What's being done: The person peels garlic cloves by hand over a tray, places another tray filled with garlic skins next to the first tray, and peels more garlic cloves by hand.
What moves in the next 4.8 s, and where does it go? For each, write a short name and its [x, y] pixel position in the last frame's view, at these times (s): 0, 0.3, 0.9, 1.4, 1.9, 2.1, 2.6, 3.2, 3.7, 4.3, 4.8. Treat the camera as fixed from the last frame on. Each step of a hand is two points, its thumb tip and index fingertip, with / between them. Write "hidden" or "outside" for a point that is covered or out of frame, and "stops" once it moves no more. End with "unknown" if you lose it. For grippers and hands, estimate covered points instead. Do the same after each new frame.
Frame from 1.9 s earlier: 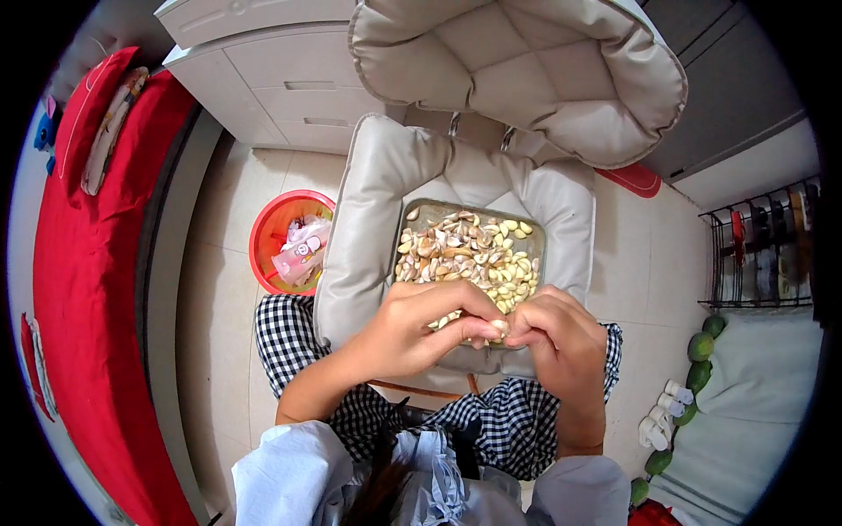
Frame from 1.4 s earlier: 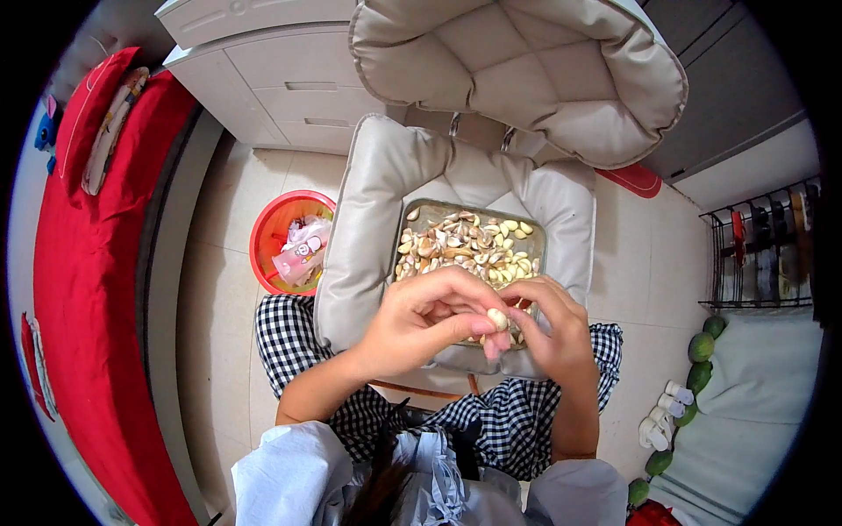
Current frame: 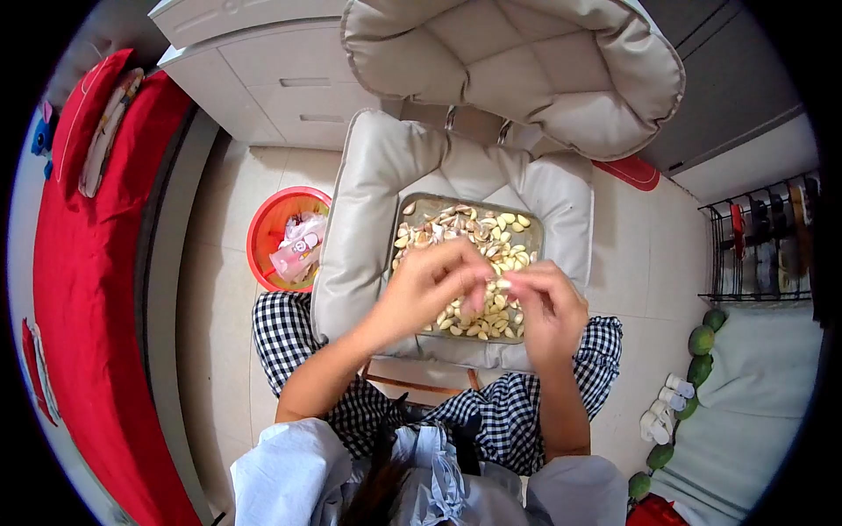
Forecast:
garlic clove: hidden hidden hidden [489, 232] [486, 253] [483, 255] [482, 256] [480, 258] [479, 250] [479, 262] hidden
left hand: [480, 268]/[479, 272] [443, 247]/[441, 235] [480, 278]/[482, 267] [489, 232]/[489, 228] [480, 255]/[481, 251] [475, 257]/[475, 251] [465, 238]/[463, 235] [481, 256]/[479, 260] [468, 254]/[466, 258] [479, 267]/[473, 261] [402, 247]/[401, 234]
right hand: [502, 291]/[509, 276] [507, 267]/[509, 257] outside outside [495, 253]/[499, 249] [493, 252]/[495, 245] [491, 250]/[492, 249] [492, 265]/[488, 246] [493, 251]/[492, 242] [483, 262]/[485, 259] [543, 282]/[550, 267]

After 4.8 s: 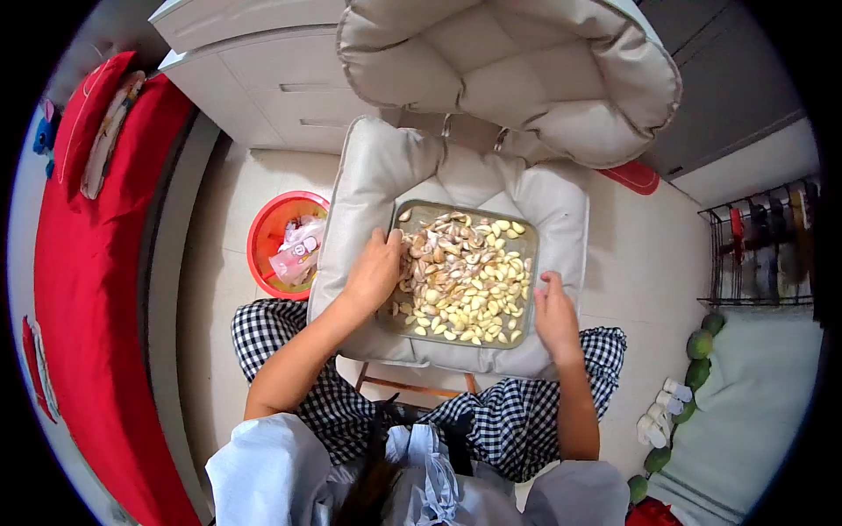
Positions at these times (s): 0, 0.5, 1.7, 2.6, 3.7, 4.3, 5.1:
metal tray of garlic cloves: [462, 275] [463, 274] [441, 271] [453, 285] [444, 300] stops
metal tray of garlic skins: hidden outside outside [483, 190] [460, 176] [461, 196] [460, 193]
left hand: [397, 252]/[396, 239] [400, 254]/[396, 252] [377, 248]/[372, 246] [383, 312]/[375, 301] [372, 324]/[365, 312] [376, 319]/[366, 314] [380, 226]/[367, 222]
right hand: [538, 288]/[545, 273] [530, 288]/[542, 272] outside [575, 239]/[566, 234] [538, 225]/[531, 218] [529, 241]/[528, 234] [534, 242]/[536, 232]

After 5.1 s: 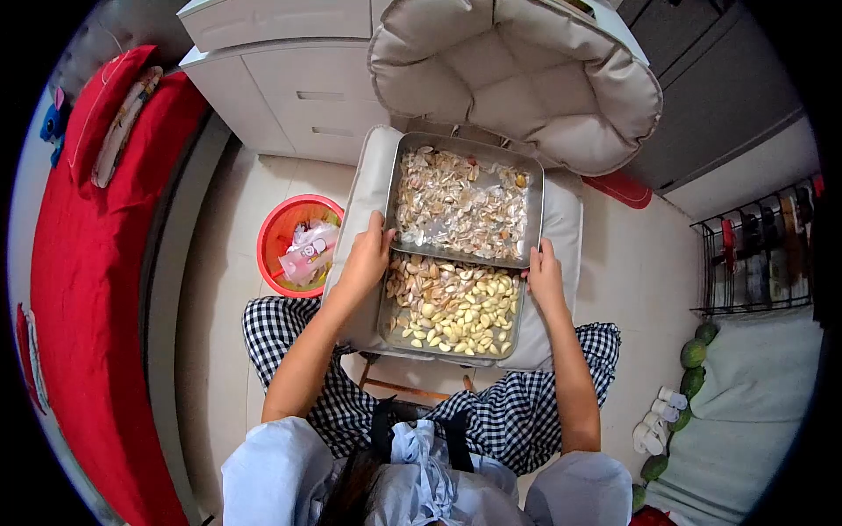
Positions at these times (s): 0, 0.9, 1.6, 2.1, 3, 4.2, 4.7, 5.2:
left hand: [392, 227]/[380, 223] [450, 210]/[483, 219] [476, 258]/[477, 250] [469, 259]/[472, 252] [461, 260]/[462, 248] unknown
right hand: [532, 247]/[534, 238] [492, 241]/[492, 227] [487, 253]/[488, 249] [481, 255]/[483, 244] [474, 247]/[474, 245] unknown

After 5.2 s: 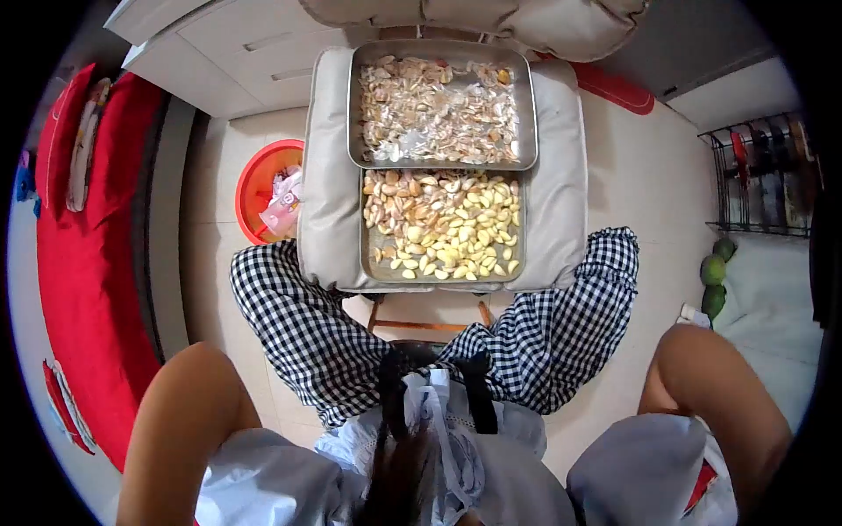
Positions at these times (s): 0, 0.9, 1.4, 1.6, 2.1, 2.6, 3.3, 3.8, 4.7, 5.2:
garlic clove: hidden [468, 168] [457, 175] [457, 176] [457, 171] [450, 134] [454, 145] [457, 138] [506, 169] [482, 159]

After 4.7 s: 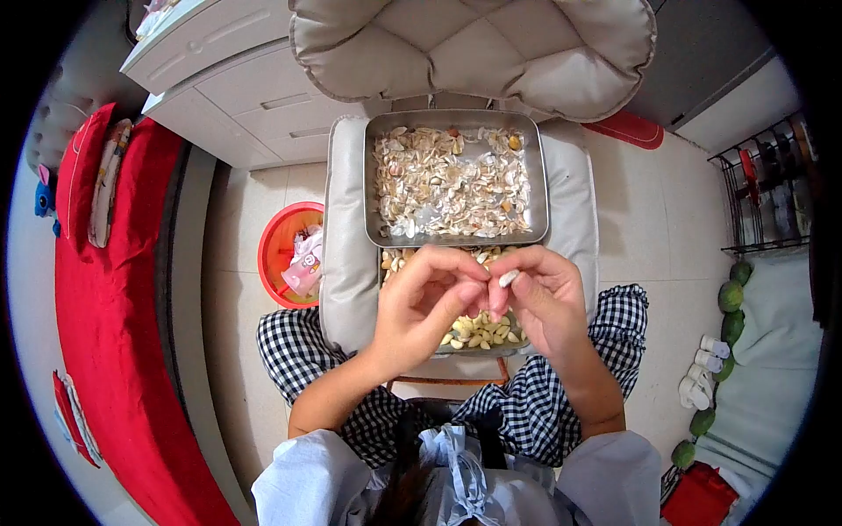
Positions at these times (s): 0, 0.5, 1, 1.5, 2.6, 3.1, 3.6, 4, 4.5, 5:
garlic clove: [508, 279] [487, 265] [494, 254] [488, 235] [480, 216] [476, 233] [478, 220] [478, 218] [480, 225] [486, 232]
left hand: [474, 284]/[475, 266] [483, 269]/[487, 261] [477, 266]/[483, 253] [453, 209]/[444, 204] [476, 220]/[478, 215] [472, 240]/[471, 232] [477, 222]/[478, 218] [474, 213]/[473, 209] [473, 221]/[471, 224] [476, 225]/[475, 226]
right hand: [516, 277]/[491, 263] [492, 276]/[493, 252] [496, 256]/[494, 240] [494, 230]/[483, 228] [487, 216]/[496, 206] [487, 228]/[483, 212] [483, 225]/[489, 207] [482, 227]/[487, 215] [488, 233]/[490, 225] [495, 228]/[500, 227]

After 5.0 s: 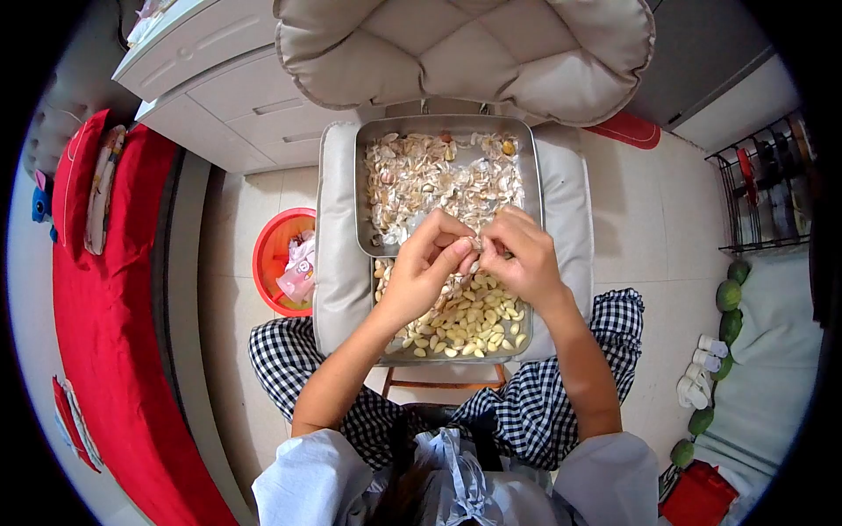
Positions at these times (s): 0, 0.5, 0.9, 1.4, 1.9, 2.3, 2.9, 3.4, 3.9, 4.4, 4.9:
garlic clove: [476, 243] [469, 232] [471, 236] [465, 232] [459, 227] [468, 233] [470, 245] [473, 244] [466, 266] [469, 263] [478, 267]
left hand: [466, 237]/[465, 238] [467, 236]/[471, 226] [468, 240]/[473, 225] [462, 233]/[462, 222] [457, 237]/[453, 224] [461, 236]/[462, 223] [455, 248]/[457, 239] [461, 247]/[460, 244] [451, 267]/[454, 258] [469, 278]/[458, 266] [473, 283]/[456, 254]
right hand: [486, 239]/[490, 238] [478, 236]/[478, 216] [478, 236]/[482, 222] [484, 225]/[488, 223] [465, 231]/[466, 217] [473, 236]/[474, 224] [476, 241]/[484, 228] [478, 247]/[486, 234] [492, 203]/[485, 183] [475, 273]/[481, 244] [478, 275]/[478, 256]

